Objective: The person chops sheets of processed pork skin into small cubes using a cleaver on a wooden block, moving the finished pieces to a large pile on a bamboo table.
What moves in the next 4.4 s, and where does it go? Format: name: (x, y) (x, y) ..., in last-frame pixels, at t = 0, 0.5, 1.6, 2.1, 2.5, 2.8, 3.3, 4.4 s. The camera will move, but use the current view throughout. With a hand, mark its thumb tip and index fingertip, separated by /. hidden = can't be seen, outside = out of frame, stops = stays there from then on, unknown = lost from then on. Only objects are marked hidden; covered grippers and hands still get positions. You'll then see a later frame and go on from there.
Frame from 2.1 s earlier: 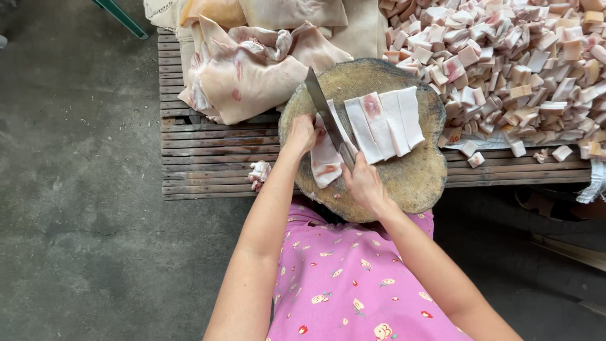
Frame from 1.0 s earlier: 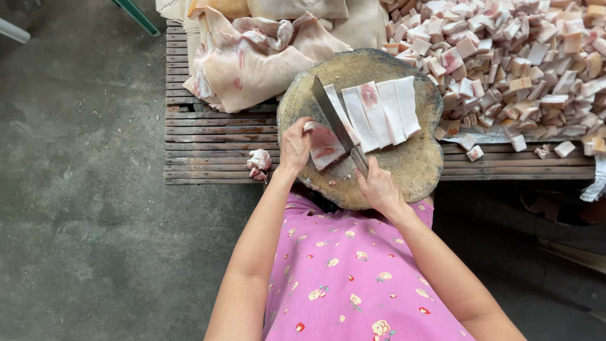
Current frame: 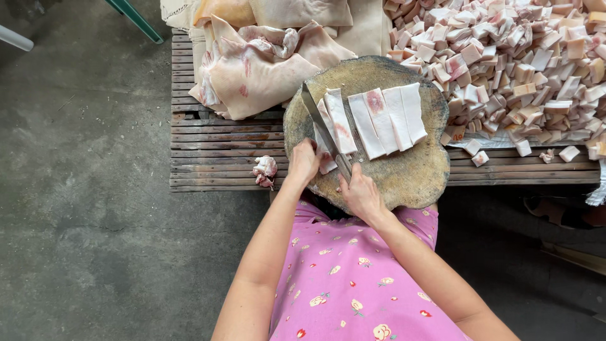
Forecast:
steel cleaver: (323, 128) (315, 87) (347, 132) (404, 134) (386, 145) (428, 138) (448, 79) (389, 112)
tapered pork skin piece: (324, 156) (322, 140) (294, 145) (313, 134) (314, 135) (393, 127) (389, 131) (376, 131)
white pork skin strip: (414, 113) (414, 113) (414, 113) (397, 119) (377, 125) stops
white pork skin strip: (397, 119) (397, 119) (397, 119) (380, 124) (348, 128) stops
pork skin strip with pink blotch: (382, 121) (382, 121) (382, 121) (364, 127) (338, 130) stops
white pork skin strip: (365, 127) (365, 127) (365, 127) (348, 130) (320, 164) hidden hidden hidden
pointed pork skin strip with red spot: hidden hidden hidden (315, 119) (308, 133) stops
left hand: (322, 151)/(312, 145) (327, 153)/(319, 147) (293, 145)/(297, 142) (310, 129)/(314, 130) (304, 126)/(302, 126) (375, 133)/(377, 124) (373, 129)/(367, 125) (368, 130)/(367, 127)
right hand: (341, 175)/(352, 173) (327, 131)/(339, 131) (368, 185)/(374, 185) (401, 180)/(413, 180) (395, 198)/(403, 201) (419, 191)/(427, 190) (431, 161)/(440, 160) (400, 163)/(407, 165)

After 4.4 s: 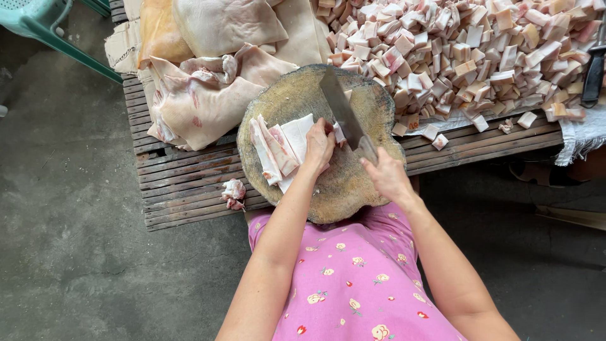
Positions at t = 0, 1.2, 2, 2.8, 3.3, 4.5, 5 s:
steel cleaver: (344, 112) (356, 146) (327, 91) (387, 112) (386, 114) (383, 116) (392, 119)
white pork skin strip: (307, 131) (307, 131) (307, 131) (307, 131) (307, 131) (307, 131) (353, 120)
left hand: (331, 133)/(330, 129) (337, 135)/(335, 129) (337, 140)/(334, 132) (340, 103)/(340, 88) (360, 49)/(352, 26) (303, 147)/(297, 138) (334, 127)/(328, 123)
right hand: (364, 160)/(373, 161) (375, 195)/(387, 188) (344, 136)/(354, 132) (389, 164)/(401, 164) (388, 164)/(401, 164) (388, 167)/(400, 166) (393, 169)/(403, 170)

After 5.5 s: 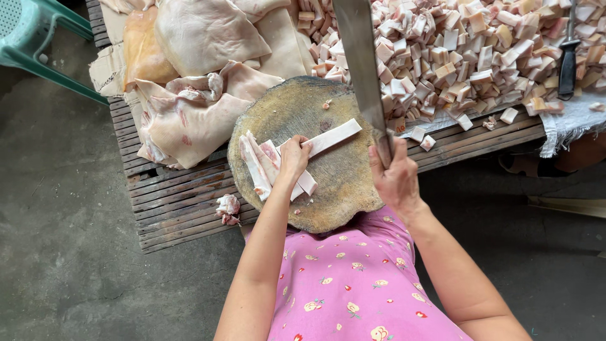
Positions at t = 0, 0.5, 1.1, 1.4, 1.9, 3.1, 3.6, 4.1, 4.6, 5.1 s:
steel cleaver: (364, 68) (361, 65) (357, 69) (337, 126) (337, 75) (375, 123) (376, 124) (382, 127) (384, 121) (381, 122)
white pork skin strip: (302, 176) (302, 176) (302, 176) (302, 176) (302, 176) (302, 176) (302, 176) (302, 176) (302, 176) (331, 154)
bunch of pork skin cubes: hidden hidden hidden hidden (341, 130) (341, 130) (337, 121) (350, 31) hidden hidden
left hand: (310, 143)/(306, 141) (313, 140)/(312, 140) (317, 138)/(313, 136) (317, 137)/(313, 136) (318, 138)/(315, 135) (331, 137)/(328, 138) (352, 137)/(345, 123) (359, 47)/(343, 18) (291, 145)/(283, 130) (323, 133)/(319, 132)
right hand: (369, 152)/(381, 150) (374, 145)/(384, 141) (373, 150)/(382, 147) (356, 166)/(368, 162) (350, 161)/(362, 153) (382, 176)/(392, 176) (381, 177)/(392, 176) (386, 179)/(395, 179) (389, 170)/(397, 171) (385, 170)/(396, 172)

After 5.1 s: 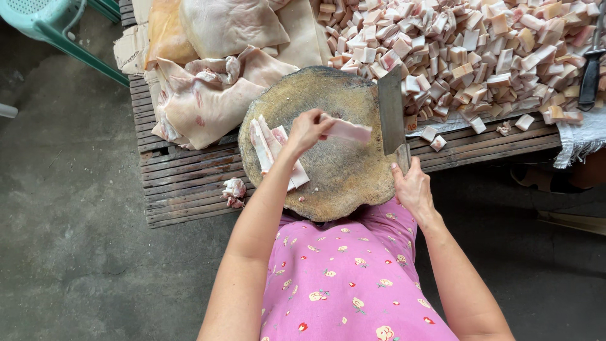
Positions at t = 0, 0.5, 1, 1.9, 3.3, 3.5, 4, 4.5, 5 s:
steel cleaver: (392, 117) (356, 67) (369, 62) (334, 116) (342, 134) (359, 120) (360, 120) (341, 115) (347, 68)
white pork skin strip: (345, 130) (331, 124) (323, 125) (318, 127) hidden hidden hidden hidden hidden
pork skin strip with red streaks: (271, 140) (271, 140) (271, 140) (271, 140) (269, 137) (269, 138) (316, 129) (321, 128) (325, 130)
bunch of pork skin cubes: hidden hidden hidden (354, 115) (343, 111) (364, 98) (354, 97) stops
left hand: (333, 124)/(329, 123) (314, 132)/(308, 129) (315, 132)/(310, 132) (318, 131)/(314, 130) (295, 160)/(280, 140) (282, 143)/(280, 132) (305, 135)/(298, 128) (303, 137)/(298, 132) (312, 138)/(307, 133)
right hand: (393, 164)/(403, 168) (364, 144)/(377, 137) (373, 139)/(383, 136) (353, 160)/(364, 159) (365, 179)/(378, 178) (373, 167)/(387, 169) (370, 166)/(384, 167) (358, 156)/(370, 153) (357, 146)/(369, 144)

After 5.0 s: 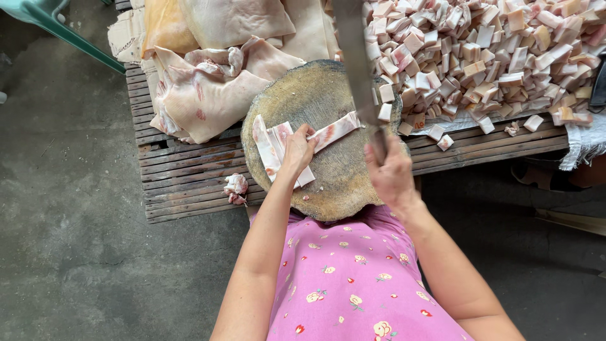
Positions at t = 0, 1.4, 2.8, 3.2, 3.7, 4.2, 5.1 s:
steel cleaver: (360, 68) (340, 120) (336, 143) (361, 127) (362, 128) (333, 97) (337, 119)
pork skin strip with pink blotch: (298, 161) (298, 161) (299, 151) (331, 153) (329, 147) (317, 147) (315, 146)
left hand: (317, 137)/(312, 132) (326, 133)/(323, 131) (294, 136)/(284, 126) (323, 126)/(325, 102) (311, 153)/(301, 145) (299, 155)/(293, 151) (303, 149)/(297, 147)
right hand: (367, 150)/(379, 148) (356, 164)/(369, 160) (365, 186)/(376, 185) (379, 176)/(393, 173) (376, 173)/(390, 172) (354, 163)/(367, 155) (358, 164)/(369, 164)

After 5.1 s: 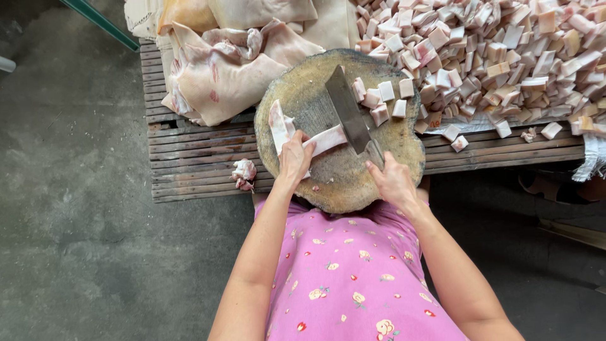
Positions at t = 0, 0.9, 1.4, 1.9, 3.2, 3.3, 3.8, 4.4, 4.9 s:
steel cleaver: (350, 116) (384, 99) (345, 122) (346, 106) (420, 98) (422, 104) (475, 37) (390, 93) (393, 111)
pointed pork skin strip with red spot: (278, 128) (278, 128) (278, 128) (278, 128) (278, 128) (278, 128) (278, 128) (289, 139) (283, 134)
bunch of pork skin cubes: (381, 99) (381, 99) (381, 99) (381, 99) (395, 84) (405, 76) outside hidden hidden
left hand: (313, 144)/(307, 141) (322, 142)/(316, 139) (317, 142)/(312, 139) (325, 138)/(322, 135) (348, 135)/(320, 87) (359, 141)/(342, 86) (426, 63)/(429, 23) (290, 119)/(276, 116) (287, 149)/(272, 136)
right hand: (368, 162)/(379, 163) (387, 157)/(392, 163) (364, 168)/(374, 163) (362, 163)/(373, 160) (404, 155)/(415, 158) (407, 154)/(419, 158) (446, 97)/(449, 105) (395, 148)/(401, 149) (394, 162)/(409, 157)

